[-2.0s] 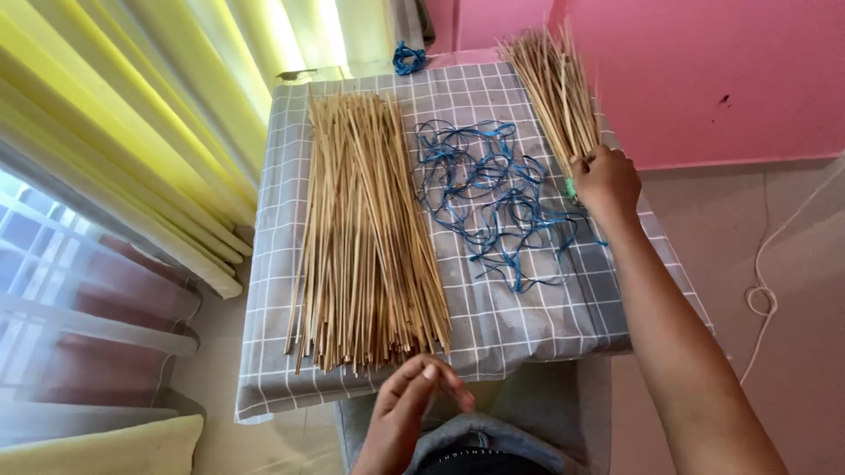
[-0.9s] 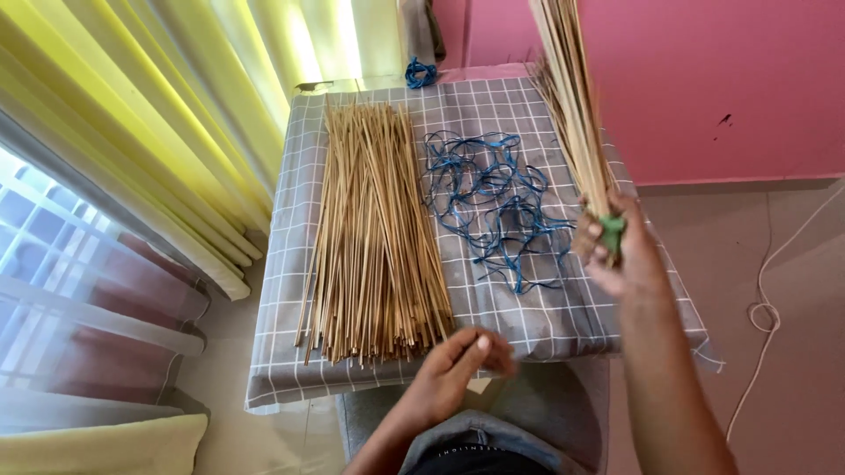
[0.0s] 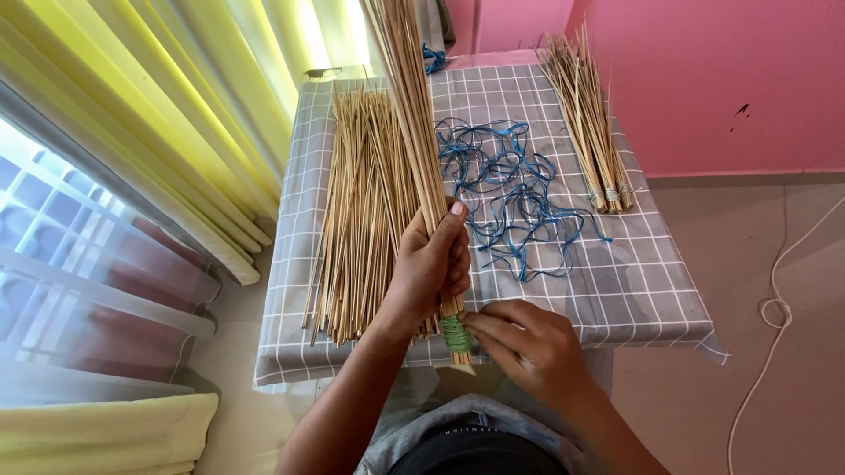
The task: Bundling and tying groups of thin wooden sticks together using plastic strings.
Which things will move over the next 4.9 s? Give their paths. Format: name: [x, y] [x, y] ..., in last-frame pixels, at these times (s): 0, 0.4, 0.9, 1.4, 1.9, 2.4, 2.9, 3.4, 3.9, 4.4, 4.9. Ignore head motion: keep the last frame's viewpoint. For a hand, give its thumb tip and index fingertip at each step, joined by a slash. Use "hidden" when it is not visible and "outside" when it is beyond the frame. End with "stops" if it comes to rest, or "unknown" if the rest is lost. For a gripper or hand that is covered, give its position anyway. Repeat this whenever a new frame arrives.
stick bundle with green binding: [420, 152] [435, 159] [465, 161] [467, 161] [466, 162] [486, 167] [424, 156] [392, 156] [347, 147] [408, 164] [327, 155]
green plastic string: [456, 332] [448, 336] [443, 344] [436, 343] [434, 345] [431, 345] [432, 330] [459, 323] [454, 314] [458, 352] [444, 324]
left hand: [460, 208]/[459, 216] [469, 216]/[466, 223] [483, 221]/[487, 227] [477, 220]/[487, 229] [476, 222]/[488, 230] [490, 232]/[505, 238] [435, 195]/[449, 198] [449, 219]/[453, 219] [418, 207]/[422, 213] [454, 235]/[464, 234] [401, 219]/[404, 224]
right hand: [473, 331]/[467, 316] [467, 335]/[460, 320] [464, 333]/[462, 332] [458, 342]/[458, 339] [454, 342]/[452, 334] [452, 341]/[452, 340] [470, 329]/[464, 326] [478, 285]/[435, 289] [475, 307]/[433, 306] [449, 330]/[433, 340] [490, 344]/[470, 365]

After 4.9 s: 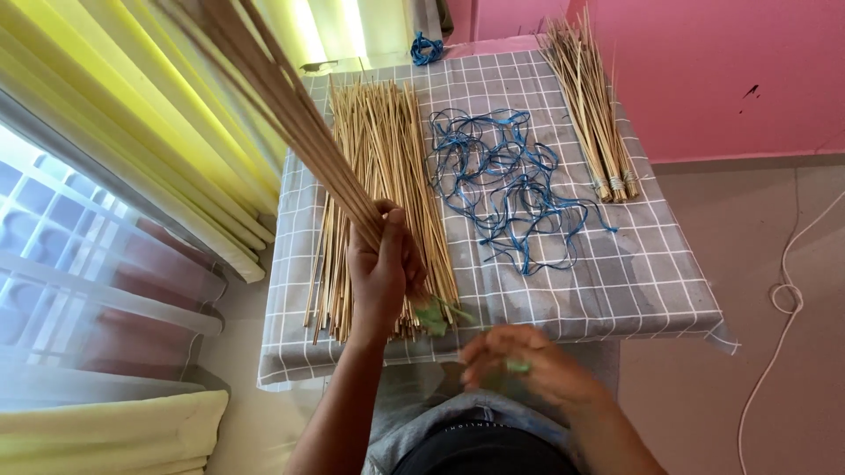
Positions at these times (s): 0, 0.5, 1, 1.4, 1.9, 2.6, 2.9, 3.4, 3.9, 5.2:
stick bundle with green binding: [321, 152] [227, 165] [225, 181] [228, 186] [230, 188] [173, 195] [183, 211] [359, 186] [352, 195] [358, 206]
green plastic string: [445, 321] [454, 323] [466, 352] [491, 329] [511, 292] [450, 303] [683, 275] [750, 382] [737, 410] [653, 382]
left hand: [398, 215]/[401, 221] [361, 212]/[365, 220] [374, 222]/[375, 227] [354, 223]/[359, 227] [345, 222]/[353, 220] [251, 197]/[264, 206] [249, 206]/[262, 215] [366, 232]/[365, 243] [356, 238]/[349, 229] [379, 229]/[360, 236]
right hand: [492, 340]/[473, 362] [482, 358]/[459, 380] [474, 380]/[438, 361] [527, 352]/[492, 358] [611, 281]/[566, 290] [564, 314]/[548, 335] [781, 271]/[754, 255] [836, 355]/[802, 329] [836, 385]/[784, 349] [701, 343]/[650, 340]

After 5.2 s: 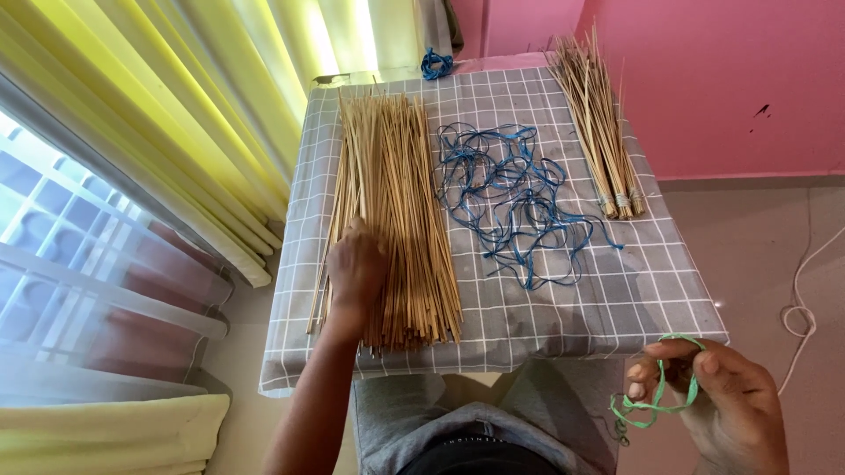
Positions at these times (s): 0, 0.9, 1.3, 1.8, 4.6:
green plastic string: [656, 396] [636, 388] [618, 347] [639, 397] [500, 98]
left hand: [386, 235]/[367, 241] [384, 229]/[351, 209] [583, 461]/[622, 378] [507, 389]/[519, 415] unknown
right hand: [706, 357]/[654, 352] [672, 350]/[628, 345] [663, 317]/[612, 305] outside [446, 175]/[463, 166]

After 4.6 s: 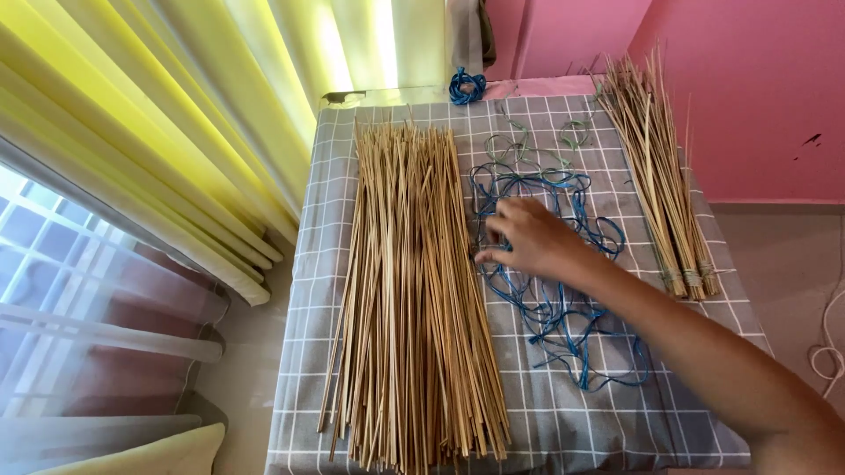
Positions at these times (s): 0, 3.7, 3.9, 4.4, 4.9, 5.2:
right hand: [481, 256]/[501, 242] [500, 460]/[496, 462] outside [753, 344]/[714, 342] [664, 251]/[685, 262] [655, 257]/[683, 255]

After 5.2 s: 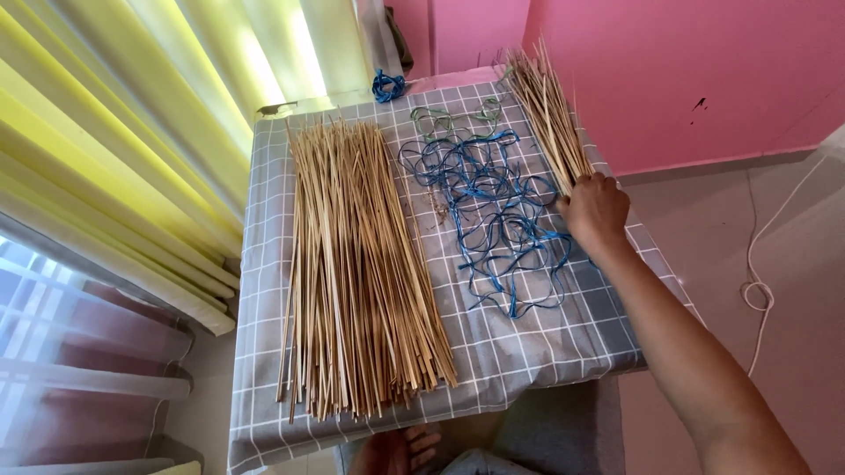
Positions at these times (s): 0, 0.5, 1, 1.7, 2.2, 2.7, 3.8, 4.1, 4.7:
stick bundle with pale binding: [554, 136] [557, 131] [610, 145] [419, 174] [395, 201] [433, 203] [398, 212] [396, 208] [317, 217]
pale gray plastic string: hidden hidden [659, 281] [501, 411] [431, 428] [425, 417] [426, 413] [429, 403] [452, 393]
left hand: [390, 414]/[423, 414] [388, 417]/[422, 413] [423, 435]/[454, 433] [452, 220]/[484, 231] [417, 228]/[439, 252] [452, 250]/[467, 269] [416, 241]/[438, 257] [413, 240]/[434, 255] [357, 260]/[390, 268]
right hand: [560, 199]/[582, 193] [583, 178]/[574, 180] [647, 243]/[636, 245] [497, 350]/[445, 329] [444, 434]/[438, 422] [443, 413]/[449, 411] [452, 417]/[438, 409] [447, 408]/[445, 399] [463, 384]/[444, 385]

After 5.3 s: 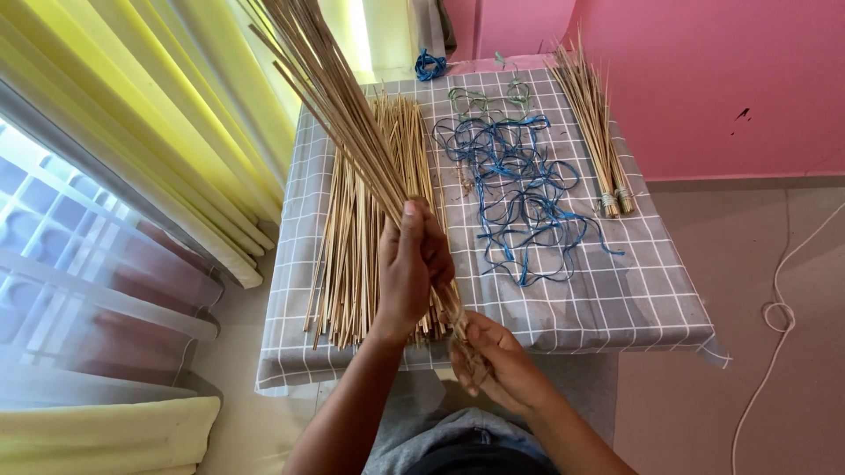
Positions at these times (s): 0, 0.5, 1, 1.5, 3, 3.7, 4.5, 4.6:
stick bundle with pale binding: [370, 158] [292, 150] [294, 167] [271, 174] [374, 201] [388, 191] [437, 197] [439, 196]
pale gray plastic string: [458, 327] [481, 328] [507, 362] hidden [541, 237] stops
left hand: [412, 206]/[429, 236] [324, 168]/[344, 179] [307, 168]/[322, 179] [282, 172]/[296, 183] [392, 237]/[386, 251] [402, 241]/[390, 234] [393, 216]/[390, 202] [397, 215]/[394, 185]
right hand: [472, 330]/[446, 330] [540, 363]/[528, 375] [706, 379]/[708, 394] [760, 259]/[744, 271] [455, 236]/[458, 237] [382, 211]/[395, 232] [434, 184]/[431, 193] [437, 189]/[433, 197]

